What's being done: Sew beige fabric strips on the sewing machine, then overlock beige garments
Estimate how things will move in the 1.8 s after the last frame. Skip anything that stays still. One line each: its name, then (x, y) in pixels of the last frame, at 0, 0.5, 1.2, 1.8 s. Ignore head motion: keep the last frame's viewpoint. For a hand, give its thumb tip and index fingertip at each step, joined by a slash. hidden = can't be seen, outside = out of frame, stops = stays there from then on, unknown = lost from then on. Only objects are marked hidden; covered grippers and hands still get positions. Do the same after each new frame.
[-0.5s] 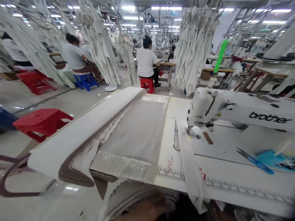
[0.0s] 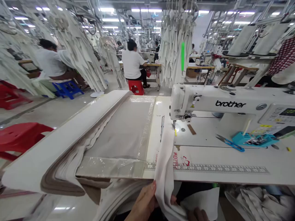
left hand: (154, 182)/(169, 193) (162, 195)/(165, 196) (162, 192)/(168, 198) (165, 194)/(168, 208)

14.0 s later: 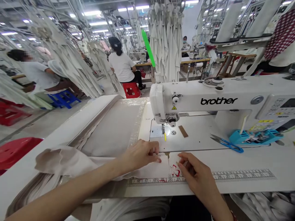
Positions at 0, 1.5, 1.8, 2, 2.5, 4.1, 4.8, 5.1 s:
long beige fabric strip: (99, 165) (77, 186) (75, 185) (73, 187) (83, 181) (109, 154) (125, 152) (126, 153)
left hand: (158, 160)/(155, 156) (144, 194)/(146, 192) (140, 211)/(145, 210) (125, 214)/(137, 211) (151, 178)/(141, 178) (159, 142)/(152, 141) (161, 130)/(157, 128) (161, 129)/(158, 128)
right hand: (180, 163)/(178, 158) (156, 191)/(157, 190) (150, 195)/(148, 183) (158, 192)/(154, 189) (153, 209)/(141, 204) unknown

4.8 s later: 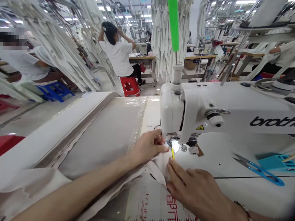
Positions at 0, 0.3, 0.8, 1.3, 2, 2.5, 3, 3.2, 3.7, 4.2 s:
long beige fabric strip: (118, 187) (120, 188) (113, 184) (84, 185) (80, 186) (75, 186) (72, 187) (71, 186) (65, 179) (56, 178)
left hand: (169, 147)/(164, 144) (169, 146)/(164, 143) (167, 143)/(166, 147) (164, 173)/(168, 173) (164, 174)/(166, 176) (159, 175)/(168, 180) (161, 176)/(166, 185) (161, 178)/(165, 186) (160, 161)/(169, 162) (157, 141)/(161, 139)
right hand: (171, 180)/(167, 166) (172, 178)/(168, 166) (174, 175)/(168, 164) (183, 166)/(170, 168) (187, 172)/(168, 169) (186, 173)/(168, 168) (187, 177)/(167, 171) (189, 184)/(167, 174) (188, 170)/(168, 158) (188, 165)/(169, 158)

